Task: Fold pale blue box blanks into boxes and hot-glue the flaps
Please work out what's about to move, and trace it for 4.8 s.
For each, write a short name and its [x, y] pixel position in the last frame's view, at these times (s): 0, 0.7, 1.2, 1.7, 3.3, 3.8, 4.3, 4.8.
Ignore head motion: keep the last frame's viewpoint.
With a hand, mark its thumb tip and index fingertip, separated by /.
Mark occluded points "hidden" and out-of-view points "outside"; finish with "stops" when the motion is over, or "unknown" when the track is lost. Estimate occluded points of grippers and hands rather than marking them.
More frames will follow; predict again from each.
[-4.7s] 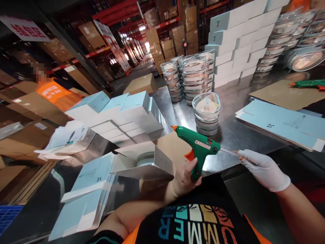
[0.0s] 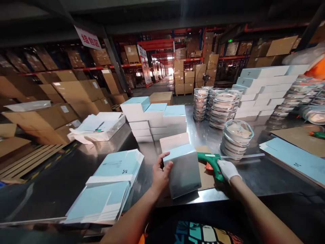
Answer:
pale blue box: [182, 167] [184, 170] [186, 168] [166, 117] [156, 107] stops
pale blue box: [109, 183] [109, 183] [109, 183] [109, 183] [129, 172] [139, 150] [206, 165] [205, 161]
left hand: [171, 160]/[169, 153] [177, 170]/[175, 160] [179, 178]/[166, 149] [158, 126]/[159, 131] [128, 155]/[117, 152] [126, 147]/[119, 151] [185, 162]/[170, 141] [187, 172]/[179, 151]

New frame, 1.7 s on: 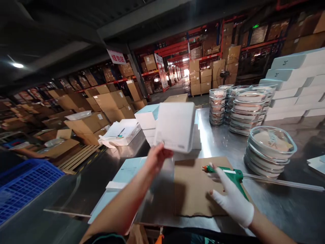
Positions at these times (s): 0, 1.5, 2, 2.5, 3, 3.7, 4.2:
green hot glue gun: [231, 176] [231, 176] [231, 176] [231, 176] [233, 177] [237, 177] [265, 198]
pale blue box: [175, 127] [166, 116] stops
pale blue box: [122, 182] [136, 187] [143, 168] [217, 207] [215, 203] [190, 204] [193, 196]
long translucent glue stick: [283, 182] [283, 182] [283, 182] [283, 182] [283, 182] [290, 182] outside
left hand: [165, 138]/[168, 142] [140, 165]/[131, 161] [136, 159]/[131, 162] [194, 185]/[180, 154] [196, 199]/[186, 169] [177, 173]/[176, 160] [195, 177]/[189, 163]
right hand: [211, 189]/[210, 166] [215, 203]/[209, 203] [208, 194]/[204, 183] [237, 191]/[206, 171] [220, 171]/[219, 162] [244, 195]/[240, 186] [242, 195]/[236, 189]

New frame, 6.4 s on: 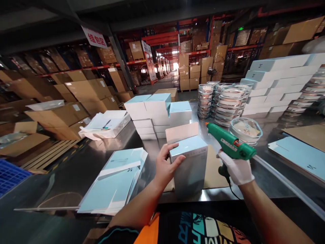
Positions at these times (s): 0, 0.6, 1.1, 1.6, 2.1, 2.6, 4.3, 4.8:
green hot glue gun: [230, 144] [232, 161] [232, 161] [232, 161] [232, 161] [232, 161] hidden hidden
pale blue box: [188, 159] [196, 165] [193, 162] [176, 130] [190, 148] [204, 167] [187, 161] [187, 162]
glass food container with lid: [246, 129] [246, 129] [246, 129] [244, 129] [238, 115] hidden hidden hidden
long translucent glue stick: [289, 188] [256, 161] [256, 161] [256, 161] [256, 161] hidden hidden hidden
left hand: [184, 155]/[179, 145] [189, 157]/[187, 147] [184, 163]/[185, 156] [164, 146]/[152, 127] [177, 165]/[170, 149] [185, 179]/[177, 160] [181, 159]/[177, 152] [188, 163]/[182, 154]
right hand: [218, 149]/[216, 155] [215, 147]/[210, 140] [205, 165]/[200, 161] [241, 135]/[243, 131] [238, 118]/[238, 121] unknown

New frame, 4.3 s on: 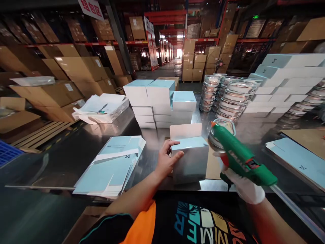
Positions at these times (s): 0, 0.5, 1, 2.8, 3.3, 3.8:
green hot glue gun: hidden hidden [215, 155] [205, 146] stops
pale blue box: [189, 153] [189, 154] [186, 153] [177, 86] stops
pale blue box: [112, 164] [112, 164] [112, 164] [112, 164] [112, 164] [126, 146]
long translucent glue stick: hidden hidden [253, 155] [249, 150] stops
left hand: [183, 151]/[179, 144] [190, 155]/[184, 146] [179, 147]/[176, 141] [125, 101]/[137, 105] unknown

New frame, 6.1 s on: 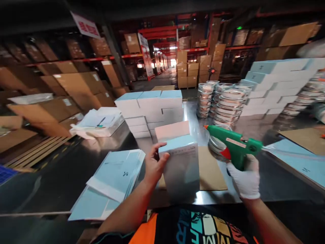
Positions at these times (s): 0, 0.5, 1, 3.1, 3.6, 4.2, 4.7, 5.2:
green hot glue gun: [235, 144] [198, 155] [220, 144] [212, 160] stops
pale blue box: [179, 163] [187, 161] [184, 160] [228, 128] [204, 153] [189, 172] [179, 172] [179, 173]
glass food container with lid: [217, 144] [217, 144] [217, 144] hidden hidden [188, 161] hidden hidden
long translucent glue stick: [289, 154] [260, 210] [279, 179] hidden hidden [242, 157] [242, 157] [231, 153]
left hand: [168, 152]/[165, 146] [184, 156]/[178, 148] [176, 152]/[172, 145] [211, 144]/[216, 141] [182, 167]/[174, 146] [182, 180]/[182, 166] [177, 180]/[173, 168] [176, 181]/[172, 167]
right hand: [227, 160]/[235, 151] [198, 162]/[196, 161] [210, 150]/[208, 154] [238, 139]/[237, 138] unknown

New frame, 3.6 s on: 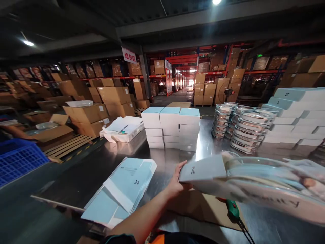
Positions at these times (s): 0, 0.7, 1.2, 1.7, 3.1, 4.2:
green hot glue gun: [232, 207] [232, 207] [232, 207] [232, 207] hidden [230, 180]
pale blue box: [218, 178] [198, 197] [194, 194] [194, 194] [199, 183] [199, 187]
long translucent glue stick: hidden [266, 193] [266, 193] [252, 184] hidden [259, 187]
left hand: [193, 189]/[187, 164] [194, 204]/[195, 187] [188, 203]/[183, 188] [187, 204]/[183, 186] [195, 181]/[191, 172] [195, 187]/[194, 178]

